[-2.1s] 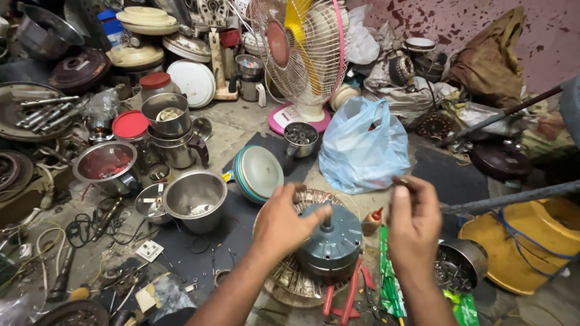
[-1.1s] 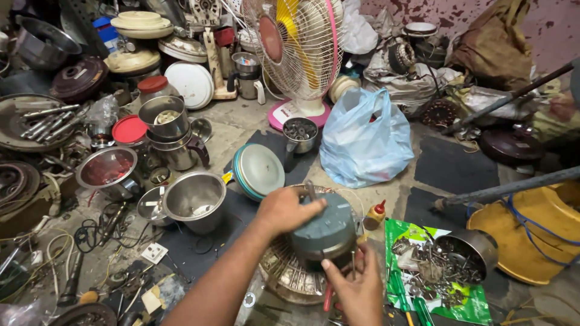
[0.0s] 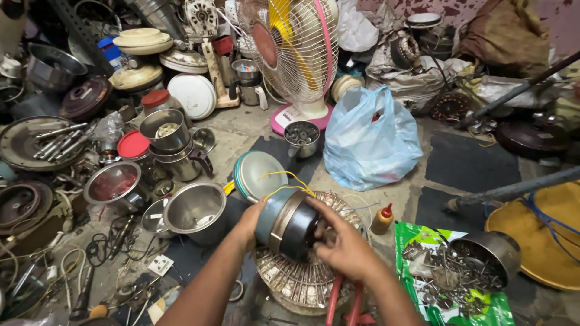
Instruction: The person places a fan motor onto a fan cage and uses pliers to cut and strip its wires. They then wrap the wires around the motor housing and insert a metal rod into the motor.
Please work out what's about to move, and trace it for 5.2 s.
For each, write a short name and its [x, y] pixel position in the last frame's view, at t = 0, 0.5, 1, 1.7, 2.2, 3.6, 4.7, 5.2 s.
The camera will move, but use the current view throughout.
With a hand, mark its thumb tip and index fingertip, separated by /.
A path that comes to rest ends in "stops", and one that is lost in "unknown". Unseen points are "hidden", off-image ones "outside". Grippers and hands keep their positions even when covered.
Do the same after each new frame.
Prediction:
teal and black fan motor: [288, 225] [294, 229] [305, 226] [292, 232] [277, 231] [274, 229] [293, 227] [291, 226]
thin metal rod: hidden hidden hidden [270, 205] [223, 236] [239, 225] [258, 239] hidden
left hand: [266, 195]/[282, 202] [270, 206]/[277, 219] [285, 202]/[291, 190] [270, 209]/[275, 218] [205, 226]/[208, 221] [225, 219]/[229, 217] [245, 242]/[251, 234] [255, 250]/[259, 241]
right hand: [313, 250]/[312, 198] [297, 257]/[303, 195] [326, 253]/[333, 201] [300, 255]/[301, 196] [287, 249]/[291, 193] [284, 249]/[291, 197] [309, 259]/[323, 229] [310, 259]/[320, 236]

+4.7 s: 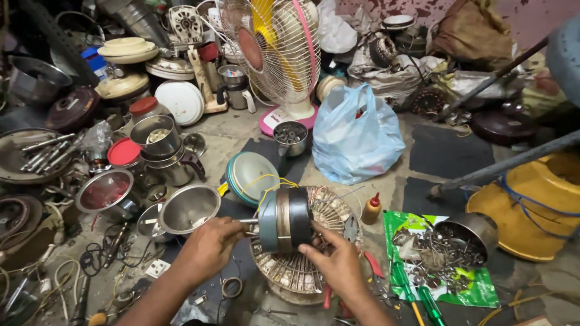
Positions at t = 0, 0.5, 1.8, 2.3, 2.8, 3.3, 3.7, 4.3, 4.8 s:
teal and black fan motor: [285, 220] [283, 220] [283, 216] [287, 213] [295, 212] stops
thin metal rod: [251, 234] hidden [265, 225] [271, 215] [278, 211] [277, 210] [279, 209] [278, 208] [275, 205]
left hand: [239, 237]/[244, 230] [249, 244]/[252, 236] [238, 209]/[244, 221] [245, 199]/[254, 206] [254, 200]/[260, 201] [257, 196]/[260, 200] [259, 196]/[260, 200] [256, 189]/[263, 198] [267, 199]/[254, 193]
right hand: [301, 250]/[313, 221] [302, 250]/[310, 227] [293, 250]/[302, 234] [293, 245]/[309, 222] [298, 248]/[327, 185] stops

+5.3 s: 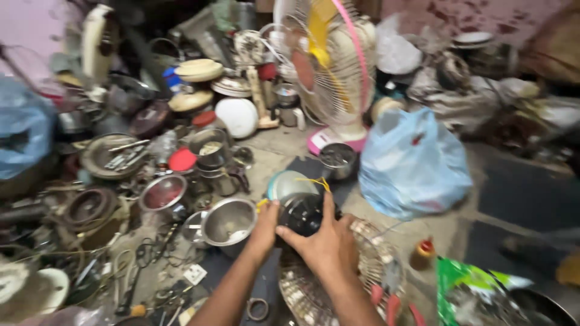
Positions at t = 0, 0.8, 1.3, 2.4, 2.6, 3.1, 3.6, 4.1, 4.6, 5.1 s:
teal and black fan motor: [304, 214] [306, 219] [303, 218] [299, 216] [298, 215] [317, 231] [334, 239] [332, 241] [333, 243] [326, 248]
left hand: [272, 202]/[278, 202] [277, 200]/[280, 201] [275, 200]/[281, 199] [278, 195]/[290, 199] [276, 195]/[290, 199] [289, 208]/[291, 209] [306, 215]/[301, 211] [299, 213]/[300, 211] [297, 214]/[301, 211] [306, 222]/[294, 215]
right hand: [278, 233]/[333, 189] [280, 242]/[337, 192] [281, 245]/[332, 186] [274, 239]/[321, 183] [272, 238]/[319, 183] [293, 262]/[348, 204] [315, 274]/[368, 221] [313, 277]/[370, 222] [312, 282]/[368, 222] [302, 277]/[360, 220]

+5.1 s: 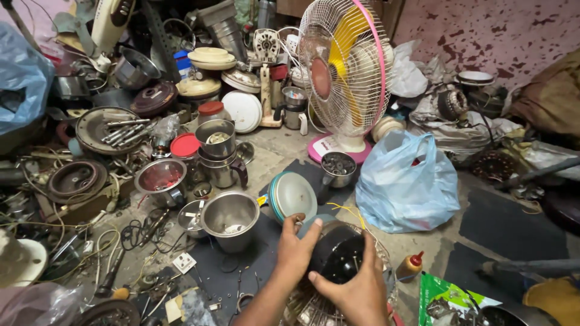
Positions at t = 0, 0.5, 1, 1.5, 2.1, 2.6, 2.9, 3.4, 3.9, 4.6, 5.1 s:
thin metal rod: hidden hidden hidden [308, 220] [307, 220] [306, 223] [307, 224] [304, 227] [298, 241] [304, 232] [318, 221]
left hand: [317, 222]/[302, 214] [327, 221]/[313, 212] [327, 221]/[315, 213] [328, 222]/[313, 215] [325, 223]/[313, 217] [324, 226]/[307, 219] [325, 225]/[311, 221] [322, 229]/[307, 226] [321, 240]/[301, 236] [325, 232]/[307, 231] [307, 225]/[308, 227]
right hand: [312, 274]/[372, 227] [324, 277]/[377, 235] [321, 276]/[374, 235] [320, 277]/[374, 238] [322, 276]/[377, 233] [332, 279]/[376, 229] [330, 278]/[375, 230] [329, 281]/[372, 231] [332, 288]/[366, 232] [334, 277]/[373, 231] [340, 275]/[374, 231]

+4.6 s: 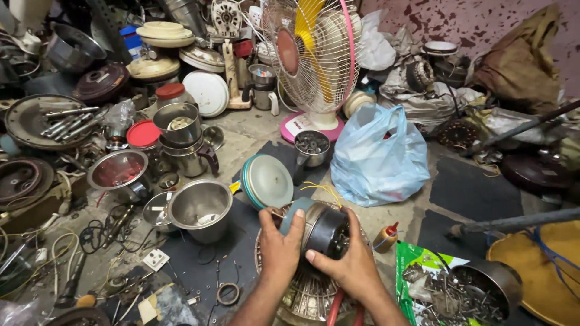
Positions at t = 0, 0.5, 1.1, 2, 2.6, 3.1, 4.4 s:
teal and black fan motor: [317, 230] [317, 232] [322, 233] [309, 233] [303, 245] [302, 248] [314, 254]
thin metal rod: [278, 215] [292, 201] [300, 202] hidden hidden hidden hidden
left hand: [299, 213]/[281, 213] [281, 206]/[282, 208] [295, 197]/[301, 208] [288, 220]/[273, 210] [264, 227]/[279, 225] [279, 216]/[293, 206] [285, 263]/[279, 225]
right hand: [311, 256]/[348, 207] [317, 254]/[349, 207] [326, 254]/[354, 207] [301, 264]/[348, 200] [309, 258]/[336, 203] [287, 276]/[310, 209] [299, 265]/[316, 217]

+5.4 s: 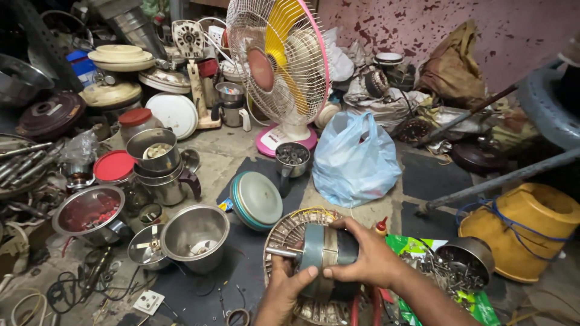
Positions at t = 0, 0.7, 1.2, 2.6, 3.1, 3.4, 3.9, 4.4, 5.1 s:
teal and black fan motor: [329, 262] [328, 260] [330, 239] [288, 264] [287, 269] [289, 266] [287, 266] stops
left hand: [312, 269]/[293, 236] [311, 277]/[294, 238] [314, 291]/[303, 282] [243, 250]/[255, 251] [241, 252]/[254, 253] [244, 249]/[257, 251] [236, 254]/[238, 250] [234, 255]/[243, 258] [233, 255]/[242, 258]
right hand: [328, 275]/[333, 226] [330, 272]/[337, 224] [335, 311]/[327, 302] [286, 295]/[313, 212] [287, 306]/[308, 218] [290, 302]/[316, 216] [285, 299]/[315, 213] [290, 308]/[303, 219] [285, 307]/[304, 223]

